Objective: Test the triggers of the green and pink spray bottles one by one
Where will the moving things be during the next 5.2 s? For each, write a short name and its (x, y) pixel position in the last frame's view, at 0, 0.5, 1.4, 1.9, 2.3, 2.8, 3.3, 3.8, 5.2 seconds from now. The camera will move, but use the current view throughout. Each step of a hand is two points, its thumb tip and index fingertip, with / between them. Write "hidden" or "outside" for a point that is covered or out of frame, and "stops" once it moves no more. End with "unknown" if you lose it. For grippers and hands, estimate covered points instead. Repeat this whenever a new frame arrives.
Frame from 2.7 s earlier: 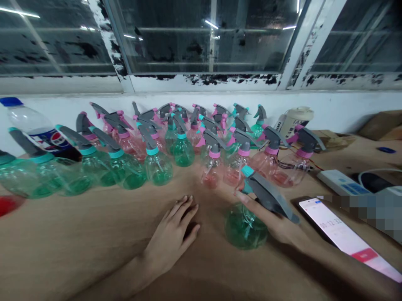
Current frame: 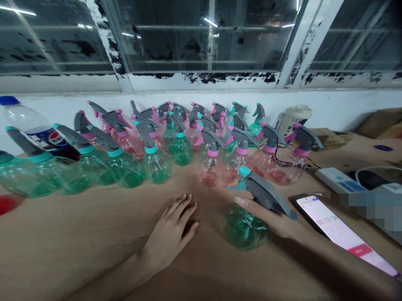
green spray bottle: (250, 213) (250, 214) (250, 211) (251, 212) (247, 212) (225, 219) (185, 184) (182, 163) (182, 158)
pink spray bottle: (211, 161) (211, 161) (211, 161) (211, 161) (211, 161) (211, 161) (211, 161) (211, 160) (232, 220)
left hand: (196, 224)/(198, 206) (196, 223)/(198, 206) (196, 224)/(198, 206) (195, 224)/(197, 206) (195, 223)/(197, 206) (229, 258)/(218, 205) (193, 200)/(180, 179) (187, 176)/(174, 161) (239, 255)/(225, 205)

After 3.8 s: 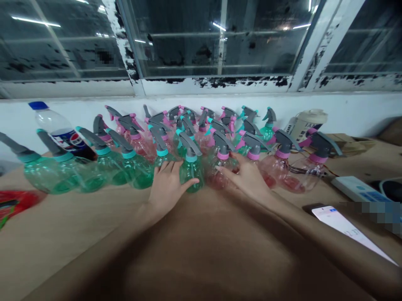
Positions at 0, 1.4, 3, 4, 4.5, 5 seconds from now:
pink spray bottle: (222, 164) (245, 227) hidden (257, 220) (262, 207) (265, 205)
left hand: (197, 179)/(184, 163) (252, 264)/(236, 211) (208, 215)/(212, 204) stops
right hand: (220, 167)/(226, 154) (252, 244)/(249, 216) unknown

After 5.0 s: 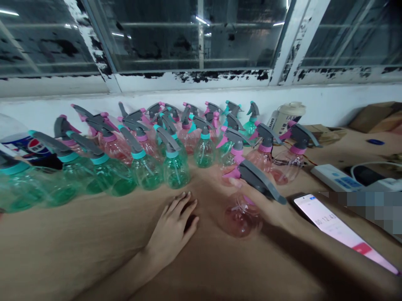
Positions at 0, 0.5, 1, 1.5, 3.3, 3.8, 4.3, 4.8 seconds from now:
pink spray bottle: (246, 205) (246, 205) (248, 205) (246, 205) hidden (244, 212) (235, 214) (214, 219)
left hand: (196, 218)/(197, 203) (196, 218)/(198, 203) (195, 218)/(197, 203) (195, 218)/(196, 196) (198, 223)/(198, 205) (199, 223)/(199, 204) (199, 224)/(199, 206) (205, 241)/(196, 217)
right hand: (232, 185)/(229, 182) (232, 184)/(226, 172) (234, 183)/(229, 171) (234, 182)/(229, 176) unknown

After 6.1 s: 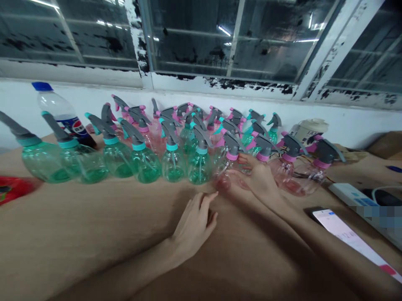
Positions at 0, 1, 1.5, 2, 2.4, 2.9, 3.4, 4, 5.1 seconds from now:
pink spray bottle: (260, 160) (257, 164) (265, 188) (251, 214) (250, 215) (272, 209) (278, 207) (277, 207) (277, 210)
left hand: (211, 214)/(217, 196) (215, 212)/(218, 198) (221, 219)/(222, 201) (238, 250)/(233, 203) (241, 253)/(235, 207) (226, 230)/(223, 197) (222, 220)/(222, 200) stops
right hand: (231, 169)/(235, 155) (260, 167)/(268, 156) (258, 191)/(267, 178) (255, 216)/(257, 175) (253, 203)/(241, 193) (267, 195)/(271, 199) (265, 193)/(272, 200) (265, 195)/(266, 194) (265, 196)/(265, 196)

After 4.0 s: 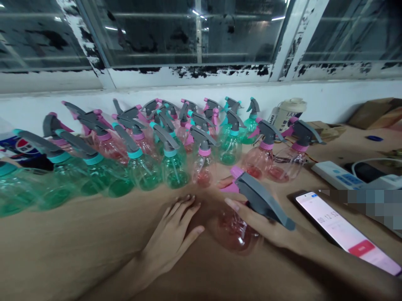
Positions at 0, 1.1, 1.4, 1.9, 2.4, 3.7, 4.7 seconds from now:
pink spray bottle: (243, 217) (244, 220) (246, 213) (250, 213) (250, 212) (250, 214) (258, 221)
right hand: (232, 201)/(231, 202) (231, 203)/(233, 202) (233, 196)/(229, 192) (239, 193)/(241, 196) (235, 195)/(231, 179) (232, 201)/(243, 202) (245, 246)/(242, 189)

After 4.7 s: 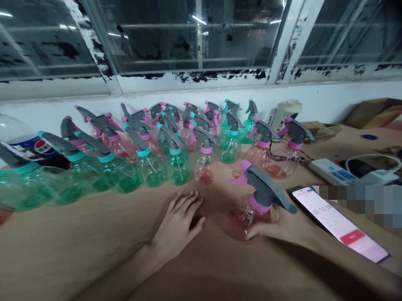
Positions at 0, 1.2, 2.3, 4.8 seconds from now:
pink spray bottle: (254, 209) (231, 156) stops
pink spray bottle: (260, 153) (260, 153) (264, 158) (268, 198)
right hand: (243, 230)/(240, 182) (235, 162)/(236, 149) (262, 161)/(267, 153) (254, 186)/(248, 186)

